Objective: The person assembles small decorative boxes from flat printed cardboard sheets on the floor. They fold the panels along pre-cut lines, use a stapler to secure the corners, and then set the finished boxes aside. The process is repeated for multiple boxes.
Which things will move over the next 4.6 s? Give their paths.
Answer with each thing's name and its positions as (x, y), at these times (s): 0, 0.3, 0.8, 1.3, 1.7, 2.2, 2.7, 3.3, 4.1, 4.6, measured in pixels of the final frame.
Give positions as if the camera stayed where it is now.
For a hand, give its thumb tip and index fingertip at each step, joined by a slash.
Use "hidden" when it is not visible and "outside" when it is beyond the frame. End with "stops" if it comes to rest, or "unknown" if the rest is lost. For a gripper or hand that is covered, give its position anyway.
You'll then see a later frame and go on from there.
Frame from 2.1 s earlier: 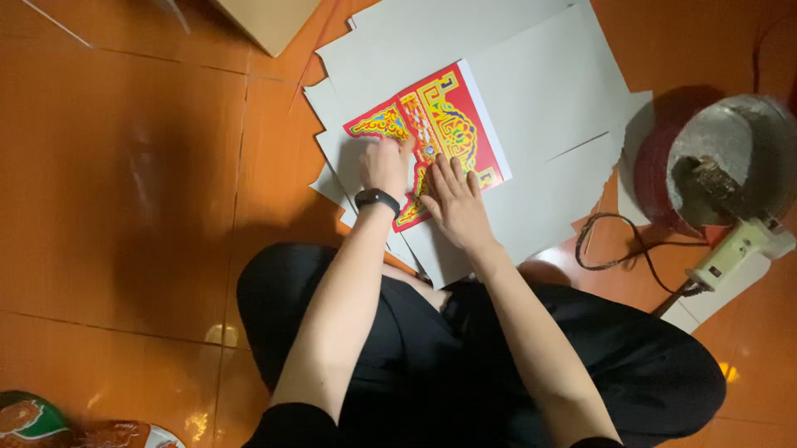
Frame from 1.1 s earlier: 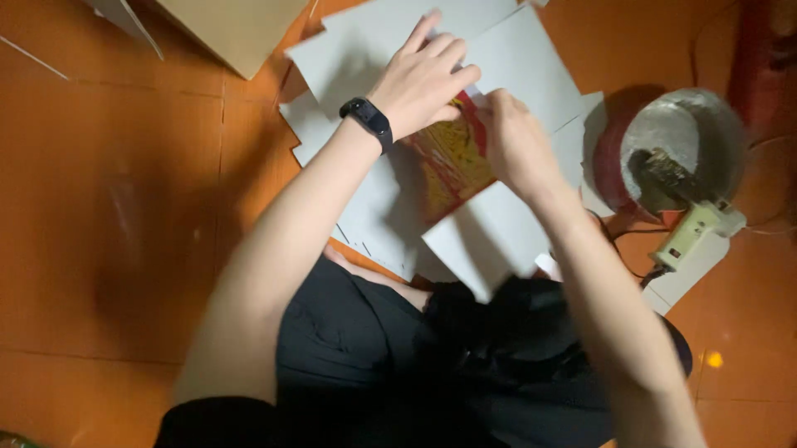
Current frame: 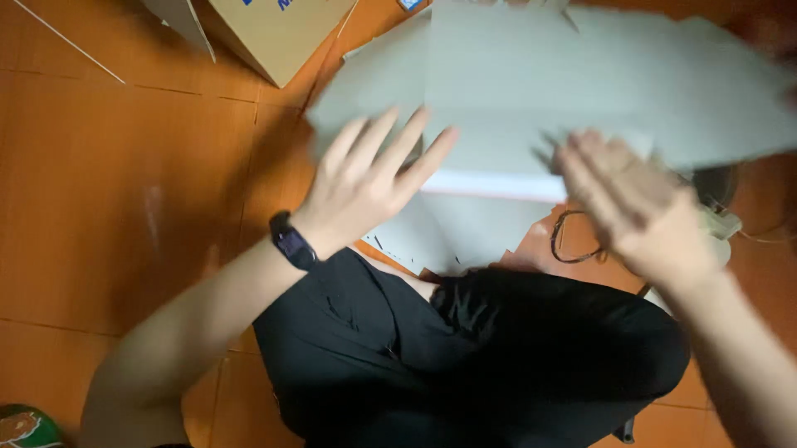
red and yellow printed cardboard box blank: (523, 106) (469, 132) (477, 122) (478, 131) (469, 120) (439, 117) (424, 136) (428, 134) (423, 139) (393, 140)
left hand: (417, 146)/(453, 131) (398, 187)/(397, 188) (405, 136)/(402, 134) (441, 190)/(431, 192) (447, 219)/(448, 210) (422, 184)/(415, 183) (451, 215)/(453, 212) (485, 200)/(486, 179) (474, 151)/(470, 148) (409, 158)/(404, 156)
right hand: (600, 171)/(565, 149) (495, 250)/(471, 215) (476, 255)/(456, 224) (563, 246)/(554, 189) (535, 230)/(537, 173) (485, 242)/(489, 187) (507, 181)/(512, 179) (525, 159)/(553, 138) (464, 186)/(462, 163) (425, 160)/(424, 134)

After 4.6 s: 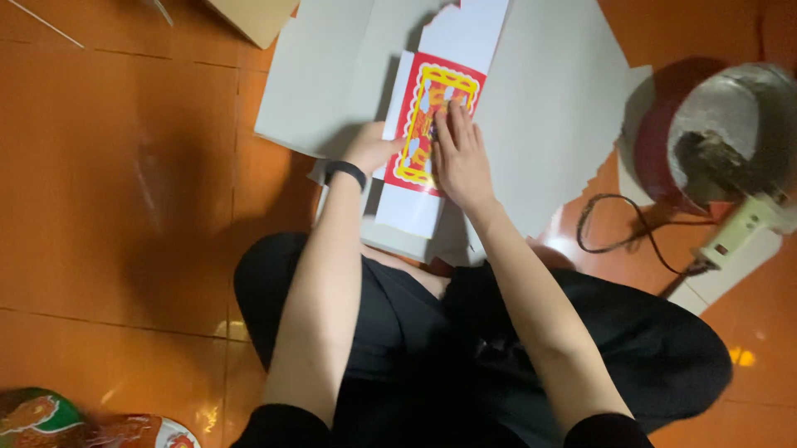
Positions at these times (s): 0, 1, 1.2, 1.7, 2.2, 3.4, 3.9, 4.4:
red and yellow printed cardboard box blank: (398, 118) (461, 134) (472, 121) (452, 140) (456, 105) (455, 112) (481, 137) (481, 121)
left hand: (417, 140)/(411, 135) (451, 165)/(453, 146) (496, 189)/(499, 177) (433, 209)/(428, 197) (420, 188)/(419, 182) (464, 226)/(473, 202) (484, 246)/(504, 241) (504, 198)/(491, 173)
right hand: (435, 142)/(435, 111) (429, 251)/(432, 222) (522, 203)/(544, 163) (464, 214)/(474, 201) (539, 183)/(567, 166) (486, 207)/(504, 166) (672, 201)/(625, 194) (565, 178)/(586, 155)

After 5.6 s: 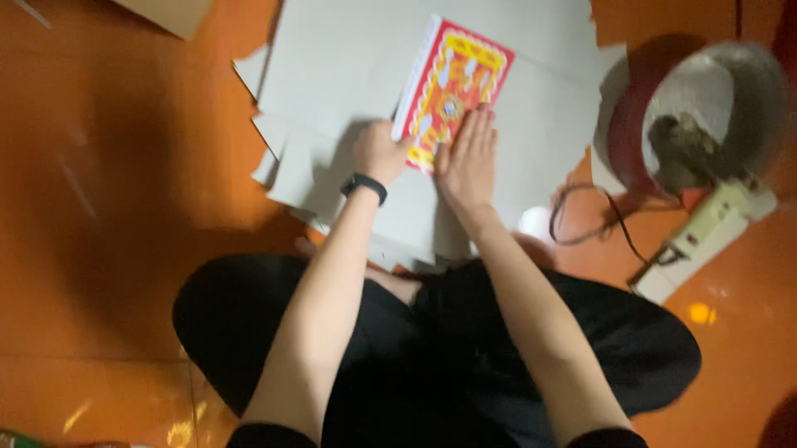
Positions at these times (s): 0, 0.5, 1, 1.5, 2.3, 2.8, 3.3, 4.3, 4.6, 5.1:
red and yellow printed cardboard box blank: (417, 87) (428, 110) (386, 153) (381, 135) (382, 129) (381, 127) (381, 127) (356, 120) (357, 125) (367, 119)
left hand: (414, 138)/(400, 138) (460, 134)/(452, 133) (406, 205)/(403, 174) (397, 189)/(395, 188) (348, 226)/(357, 221) (364, 226)/(368, 218) (359, 249)/(372, 216) (434, 108)/(432, 107) (453, 21)/(458, 23) unknown
right hand: (445, 142)/(474, 112) (411, 223)/(410, 187) (453, 184)/(458, 171) (448, 206)/(458, 200) (514, 218)/(487, 193) (460, 182)/(461, 170) (534, 142)/(526, 141) (442, 208)/(444, 131) (448, 208)/(441, 135) (480, 221)/(489, 176)

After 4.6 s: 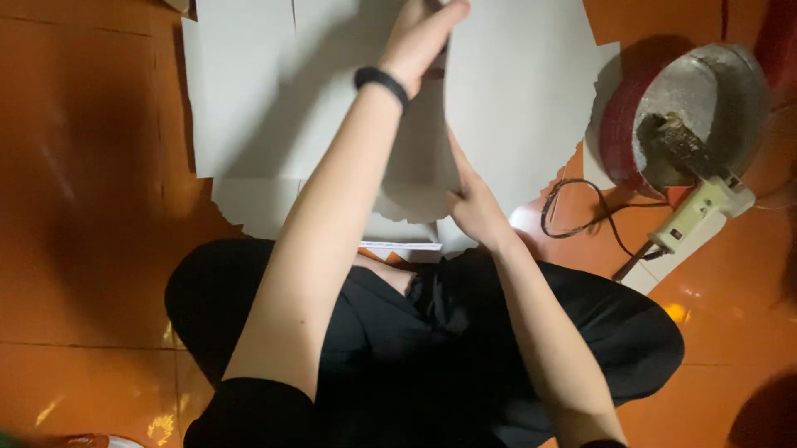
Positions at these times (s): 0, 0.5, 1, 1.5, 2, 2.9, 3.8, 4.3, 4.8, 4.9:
red and yellow printed cardboard box blank: (361, 112) (371, 106) (353, 101) (355, 111) (346, 109) (350, 91) (486, 206) (600, 264) (600, 261) (587, 251)
right hand: (450, 198)/(445, 125) (479, 212)/(491, 168) (374, 212)/(381, 176) (431, 158)/(431, 121) (446, 116)/(454, 116) unknown

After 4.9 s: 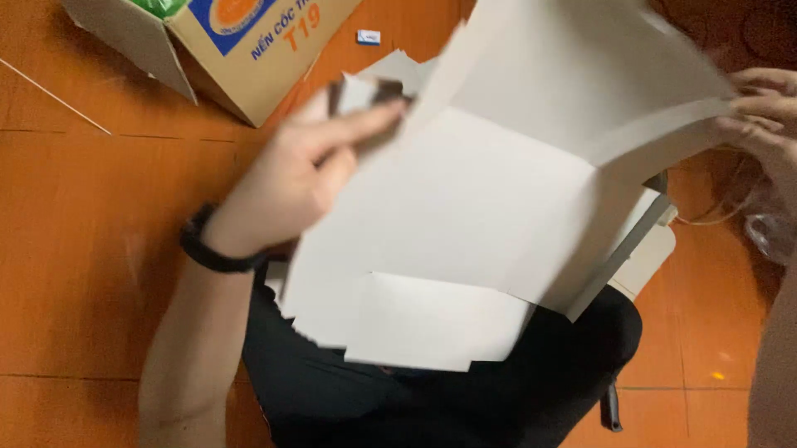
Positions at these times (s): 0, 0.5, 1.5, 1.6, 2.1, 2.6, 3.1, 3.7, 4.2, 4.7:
red and yellow printed cardboard box blank: (498, 193) (434, 231) (389, 197) (388, 202) (392, 183) (394, 175) (409, 167) (424, 155) stops
small cream and metal stapler: (533, 195) (533, 195) (533, 195) (533, 195) (533, 195) (533, 195) (533, 195) (533, 195) (533, 195) (486, 181)
left hand: (354, 145)/(395, 125) (375, 171)/(363, 92) (328, 194)/(324, 172) (332, 192)/(331, 181) (321, 183)/(320, 185) (320, 185)/(320, 182) (339, 185)/(338, 179) (354, 181)/(350, 178) (356, 193)/(353, 184) (352, 191)/(348, 187)
right hand: (717, 127)/(728, 104) (499, 165)/(446, 128) (365, 153)/(349, 145) (368, 185)/(344, 162) (339, 238)/(324, 222) (356, 230)/(339, 220) (382, 229)/(355, 210) (377, 207)/(371, 194) (434, 177)/(427, 162) (533, 208)/(533, 176)

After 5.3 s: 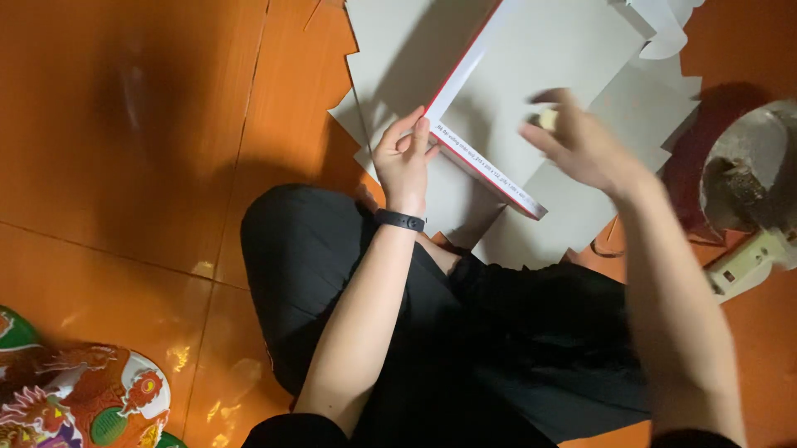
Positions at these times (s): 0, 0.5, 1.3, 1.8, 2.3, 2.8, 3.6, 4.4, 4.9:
red and yellow printed cardboard box blank: (529, 93) (525, 95) (531, 122) (482, 149) (504, 168) (485, 188) (528, 180) (532, 182) (535, 179)
small cream and metal stapler: (547, 121) (463, 134) (464, 213) (657, 176) (671, 193) stops
left hand: (426, 119)/(422, 108) (436, 126)/(432, 117) (444, 95)/(449, 112) (418, 27)/(405, 24) (479, 34)/outside (479, 25)/(493, 8) (469, 224)/(511, 180) (504, 259)/(527, 236) (477, 252)/(500, 236)
right hand: (525, 127)/(535, 110) (443, 129)/(440, 126) (449, 224)/(436, 202) (620, 194)/(623, 181) (546, 134)/(543, 106) (518, 118)/(527, 71) (533, 201)/(529, 175) (538, 237)/(509, 215) (530, 237)/(517, 196)

